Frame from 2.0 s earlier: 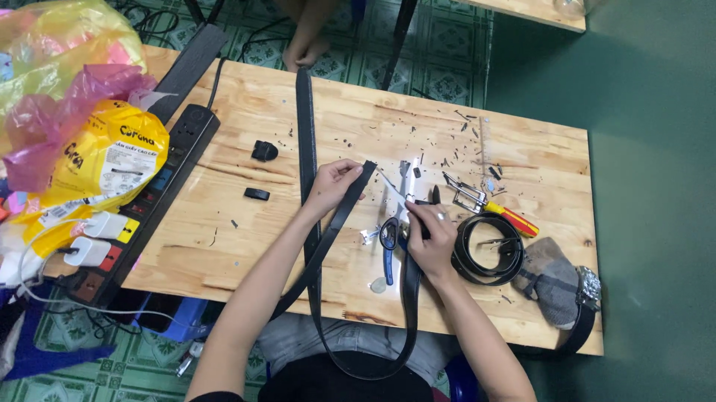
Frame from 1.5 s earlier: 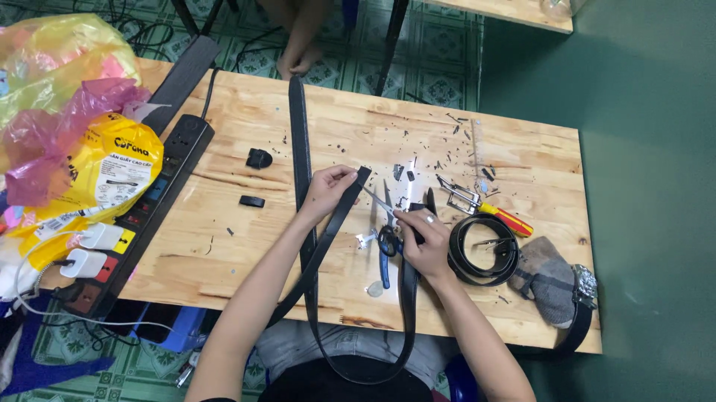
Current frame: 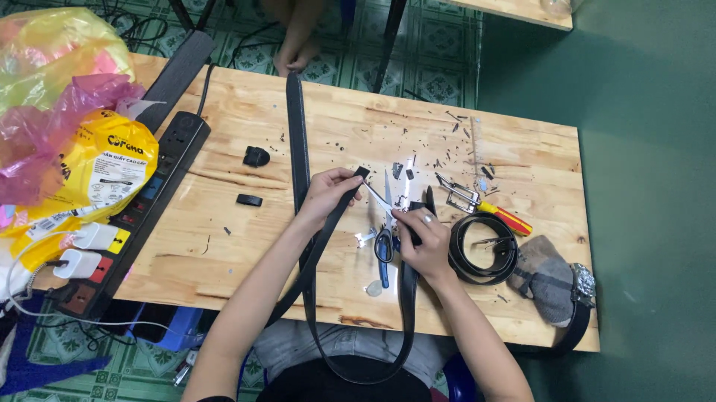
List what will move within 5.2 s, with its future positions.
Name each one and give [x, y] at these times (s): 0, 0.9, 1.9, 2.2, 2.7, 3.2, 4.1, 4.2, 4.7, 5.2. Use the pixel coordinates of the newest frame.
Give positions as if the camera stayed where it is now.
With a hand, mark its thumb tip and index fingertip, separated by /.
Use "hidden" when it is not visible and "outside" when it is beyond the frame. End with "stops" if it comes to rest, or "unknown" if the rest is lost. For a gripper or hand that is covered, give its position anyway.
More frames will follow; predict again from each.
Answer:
black leather belt strap with cut end: [323, 237] [314, 258] [313, 260] [308, 266] [313, 247] stops
black-handled scissors: [389, 209] [384, 212] [390, 210] [389, 211] [375, 198] [374, 195] [377, 190] stops
left hand: [362, 179]/[361, 178] [358, 184]/[359, 177] [362, 182]/[363, 177] [362, 182]/[364, 177] [355, 177]/[360, 164] [352, 179]/[359, 166] [349, 180]/[361, 165] [350, 181]/[362, 166] [348, 180]/[359, 165] [346, 179]/[358, 163]
right hand: [399, 217]/[391, 213] [394, 221]/[384, 216] [400, 218]/[392, 214] [399, 222]/[388, 215] [390, 207]/[379, 200] [380, 201]/[373, 198] [395, 194]/[376, 187] [397, 195]/[378, 188] [389, 204]/[376, 193] [393, 196]/[379, 188]

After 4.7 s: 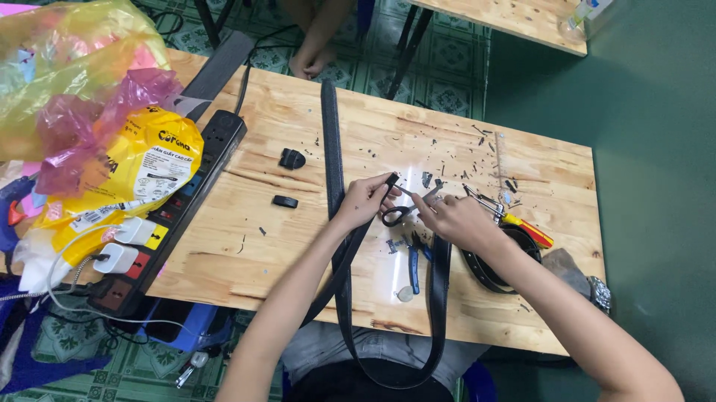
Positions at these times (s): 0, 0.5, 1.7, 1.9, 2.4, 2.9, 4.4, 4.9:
right hand: [430, 212]/[418, 200] [434, 204]/[420, 196] [419, 196]/[410, 190] [431, 202]/[415, 197] [431, 204]/[411, 193] [439, 208]/[417, 196] [421, 191]/[416, 184] [426, 199]/[418, 197]

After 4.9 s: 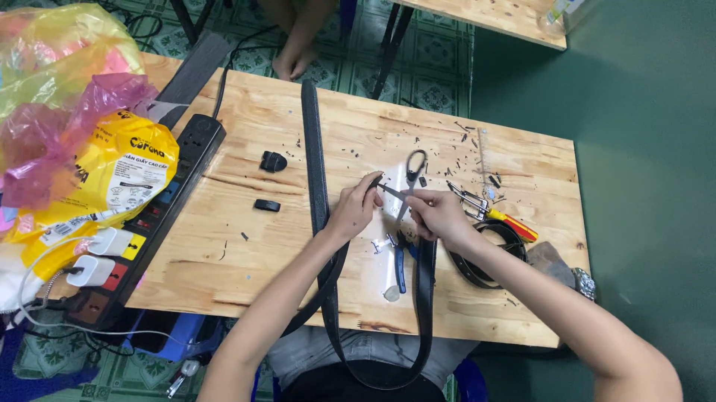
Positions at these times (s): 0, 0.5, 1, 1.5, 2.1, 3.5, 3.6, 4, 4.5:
black-handled scissors: [406, 198] [411, 202] [412, 200] [406, 199] [414, 210] [425, 211] [425, 210] [427, 215] [419, 205]
left hand: [372, 190]/[383, 174] [377, 196]/[390, 181] [378, 192]/[390, 176] [373, 185]/[383, 166] [378, 199]/[393, 189] [384, 200]/[402, 188] [385, 199]/[402, 186] [392, 199]/[405, 179] [383, 192]/[396, 172]
right hand: [408, 199]/[401, 196] [429, 203]/[419, 201] [419, 201]/[410, 197] [409, 199]/[402, 195] [433, 215]/[418, 211] [443, 215]/[423, 212] [444, 215]/[424, 211] [430, 221]/[418, 208] [425, 212]/[412, 205]

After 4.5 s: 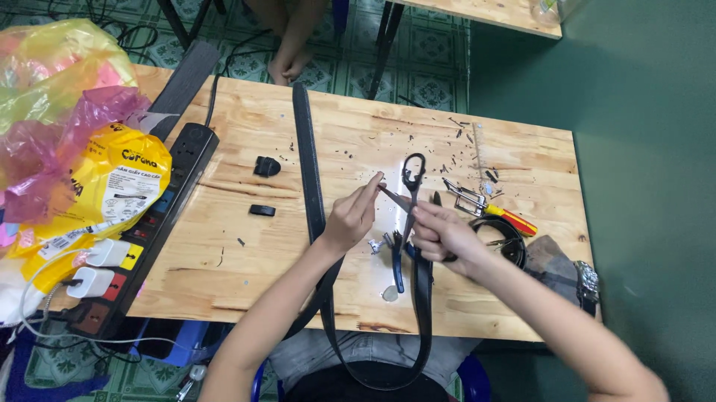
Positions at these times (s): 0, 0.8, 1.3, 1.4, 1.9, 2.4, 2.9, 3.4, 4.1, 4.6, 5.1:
black leather belt strap with cut end: [333, 268] [344, 263] [344, 267] [341, 266] [338, 264] [338, 263] [355, 267] [347, 271] [338, 278] [338, 253] [339, 252]
black-handled scissors: [409, 205] [433, 218] [435, 225] [433, 226] [426, 240] [405, 256] [420, 245] [413, 242] [417, 243] [469, 218] [473, 195]
left hand: [373, 193]/[384, 174] [386, 200]/[397, 172] [400, 216]/[403, 196] [397, 214]/[401, 196] [387, 209]/[397, 197] [384, 213]/[396, 207] [397, 204]/[405, 200] [391, 198]/[398, 195] [392, 196]/[397, 201] [367, 181]/[376, 181] [368, 180]/[376, 181]
right hand: [415, 212]/[402, 205] [449, 222]/[423, 211] [446, 226]/[426, 222] [442, 231]/[425, 223] [433, 241]/[420, 234] [410, 258]/[399, 247] [420, 254]/[413, 234] [417, 252]/[407, 230] [418, 245]/[411, 231] [466, 230]/[468, 202] [462, 204]/[477, 187]

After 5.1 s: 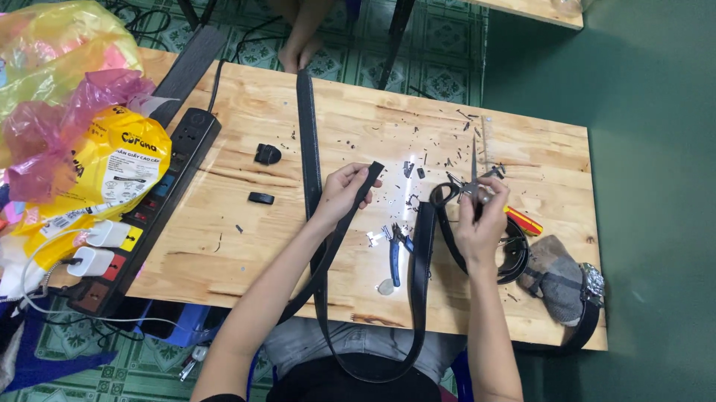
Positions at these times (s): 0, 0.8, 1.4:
black-handled scissors: [473, 188] [447, 198] [436, 195]
left hand: [367, 170]/[376, 171] [378, 179]/[381, 176] [379, 183]/[382, 179]
right hand: [462, 197]/[478, 180] [436, 216]/[454, 189] [432, 215]/[441, 188]

